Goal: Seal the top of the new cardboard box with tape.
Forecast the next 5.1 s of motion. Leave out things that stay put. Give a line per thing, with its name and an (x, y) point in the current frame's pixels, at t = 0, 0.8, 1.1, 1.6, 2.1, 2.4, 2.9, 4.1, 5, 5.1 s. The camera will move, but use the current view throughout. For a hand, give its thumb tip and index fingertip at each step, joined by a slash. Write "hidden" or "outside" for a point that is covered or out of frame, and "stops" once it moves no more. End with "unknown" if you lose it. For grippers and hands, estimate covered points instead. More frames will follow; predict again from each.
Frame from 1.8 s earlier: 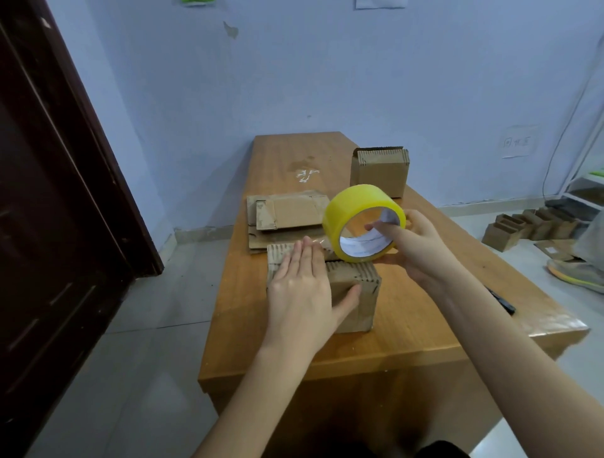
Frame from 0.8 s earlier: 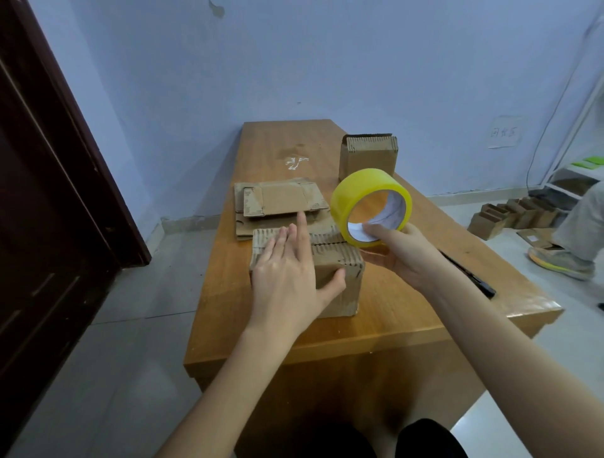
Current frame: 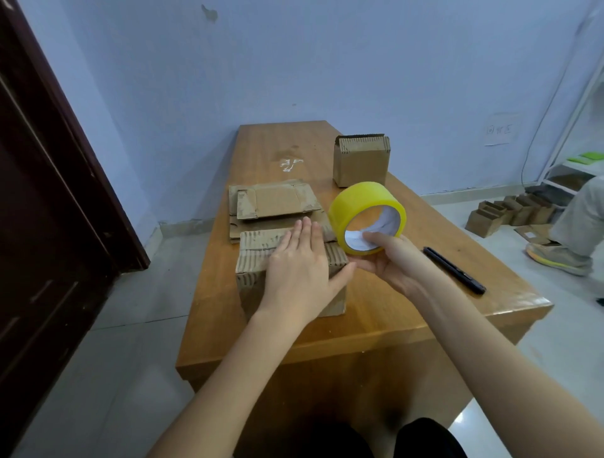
yellow tape roll: (367, 218) (369, 235) (371, 251) (372, 269) (375, 261) (375, 261) (375, 261) (372, 254) (376, 261) (375, 262)
left hand: (353, 261)/(309, 236) (358, 260)/(317, 215) (357, 264)/(319, 214) (362, 241)/(325, 209) (359, 281)/(335, 215) (345, 265)/(333, 209) (350, 285)/(328, 209) stops
right hand: (358, 232)/(352, 228) (347, 221)/(346, 194) (366, 220)/(349, 223) (350, 238)/(341, 233) (315, 239)/(321, 209) (299, 236)/(328, 217) (365, 216)/(360, 198) (368, 223)/(375, 241) (378, 229)/(386, 246) (377, 230)/(384, 247)

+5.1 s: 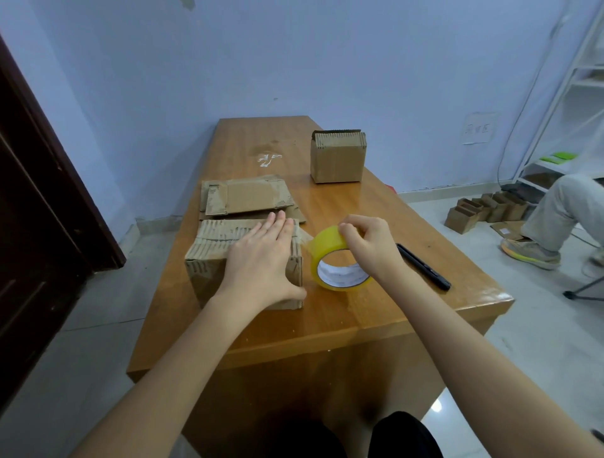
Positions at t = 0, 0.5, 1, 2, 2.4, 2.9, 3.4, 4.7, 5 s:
yellow tape roll: (340, 259) (347, 266) (353, 261) (330, 263) stops
black utility knife: (424, 267) (424, 267) (424, 267) (424, 267) (417, 258) (409, 247) (335, 239) (326, 274) (356, 246)
left hand: (315, 282)/(296, 201) (311, 283)/(294, 201) (312, 282)/(296, 201) (302, 282)/(283, 202) (304, 280)/(282, 200) (304, 281)/(285, 201) (304, 279)/(285, 201) (295, 286)/(285, 203) (294, 284)/(286, 203)
right hand: (343, 227)/(351, 244) (339, 232)/(341, 250) (315, 230)/(333, 240) (277, 210)/(263, 235) (341, 181)/(327, 173) (408, 246)/(416, 243) (331, 236)/(325, 246) (329, 259)/(302, 256) (368, 236)/(335, 228)

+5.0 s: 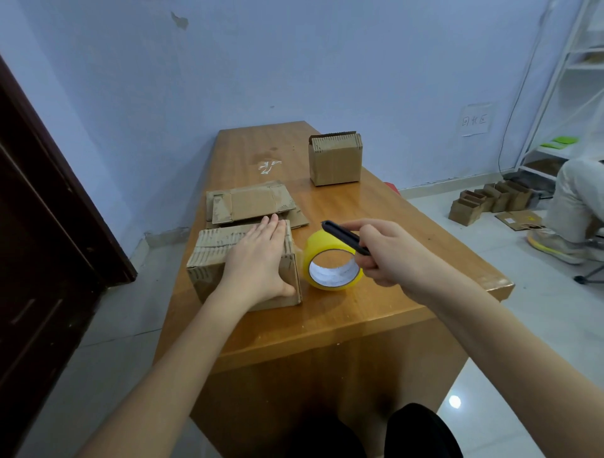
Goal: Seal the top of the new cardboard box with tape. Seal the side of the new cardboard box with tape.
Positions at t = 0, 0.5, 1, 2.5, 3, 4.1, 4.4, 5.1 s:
small cardboard box: (244, 265) (244, 265) (245, 266) (250, 268) (245, 270) (255, 273) (251, 271) (253, 268)
yellow tape roll: (332, 261) (332, 261) (332, 261) (346, 275) (367, 262) (376, 262) stops
black utility knife: (353, 241) (404, 240) (421, 251) hidden hidden (419, 259) stops
left hand: (300, 283)/(287, 207) (300, 283)/(286, 207) (299, 282)/(286, 206) (304, 288)/(302, 206) (303, 290)/(303, 227) (247, 252)/(243, 226) (240, 247)/(233, 225) (222, 256)/(217, 240)
right hand: (366, 232)/(334, 227) (399, 243)/(408, 240) (414, 246)/(422, 246) (314, 244)/(314, 250) (341, 230)/(343, 233) (245, 257)/(244, 225) (254, 241)/(253, 222) (282, 255)/(291, 241)

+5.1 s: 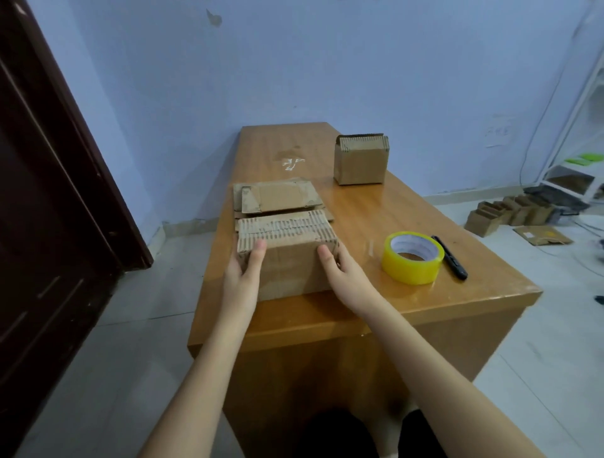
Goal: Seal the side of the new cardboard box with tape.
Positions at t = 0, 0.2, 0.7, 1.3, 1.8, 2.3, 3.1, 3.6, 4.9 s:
small cardboard box: (287, 255) (294, 251) (308, 247) (310, 249) (323, 241) (313, 240) (320, 239) stops
yellow tape roll: (412, 257) (412, 257) (412, 257) (412, 257) (412, 257) (416, 253) (417, 233) (423, 221) (406, 227)
left hand: (262, 240)/(255, 225) (237, 237)/(237, 238) (279, 225)/(287, 217) (319, 261)/(290, 236) (324, 276)/(266, 226) (309, 253)/(290, 217) (329, 223)/(292, 177) (361, 195)/(362, 192) (276, 171)/(266, 182)
right hand: (317, 244)/(322, 233) (343, 256)/(350, 225) (286, 245)/(309, 222) (333, 244)/(327, 216) (375, 242)/(388, 215) (342, 259)/(345, 241) (401, 233)/(430, 206) (409, 212)/(424, 181) (419, 231)/(406, 207)

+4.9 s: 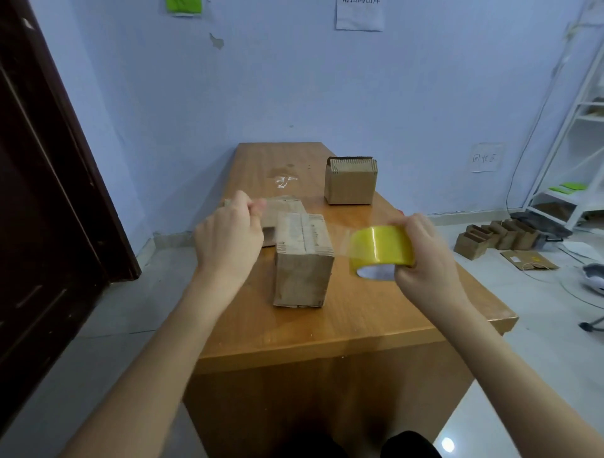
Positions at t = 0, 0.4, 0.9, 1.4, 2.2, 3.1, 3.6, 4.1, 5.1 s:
yellow tape roll: (382, 252) (383, 270) (380, 259) (374, 255) (354, 269) (358, 277) (357, 272) (357, 272) (363, 278)
left hand: (261, 193)/(251, 202) (265, 208)/(265, 233) (268, 225)/(262, 243) (265, 229)/(261, 246) (272, 265)/(278, 266) (333, 273)/(333, 230) (323, 275)/(326, 221) (321, 273)/(327, 222) (308, 275)/(320, 235)
right hand: (395, 256)/(384, 232) (378, 261)/(362, 239) (355, 238)/(366, 241) (343, 244)/(358, 244) (327, 256)/(340, 264) (325, 257)/(334, 265) (337, 215)/(332, 213) (334, 225)/(321, 225) (340, 248)/(348, 260)

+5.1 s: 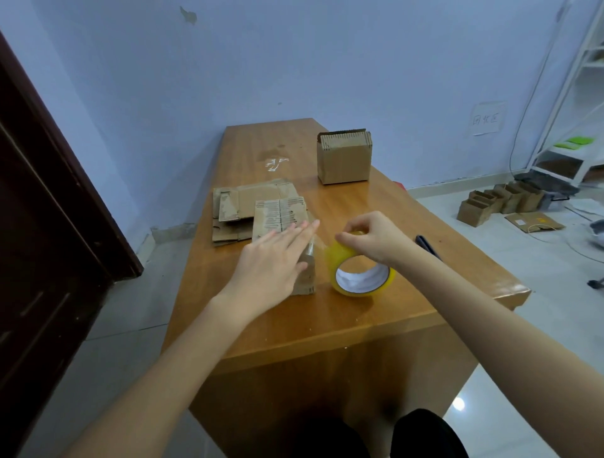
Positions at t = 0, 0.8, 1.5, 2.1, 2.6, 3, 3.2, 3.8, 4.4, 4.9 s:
black utility knife: (429, 249) (429, 249) (432, 246) (349, 264) (331, 272) (319, 315) (354, 296) (446, 241) (421, 253) hidden
left hand: (302, 266)/(311, 221) (298, 266)/(303, 242) (300, 264)/(309, 230) (302, 253)/(309, 217) (285, 246)/(313, 215) (279, 243)/(313, 216) (280, 247)/(315, 222) (313, 252)/(317, 224) (305, 253)/(311, 238) (308, 243)/(313, 222)
right hand: (335, 233)/(345, 245) (331, 214)/(332, 238) (432, 248)/(444, 238) (346, 254)/(347, 265) (335, 258)/(317, 248) (325, 296)/(301, 285) (362, 275)/(335, 267) (434, 243)/(443, 239) (417, 250)/(432, 251) (315, 253)/(315, 247)

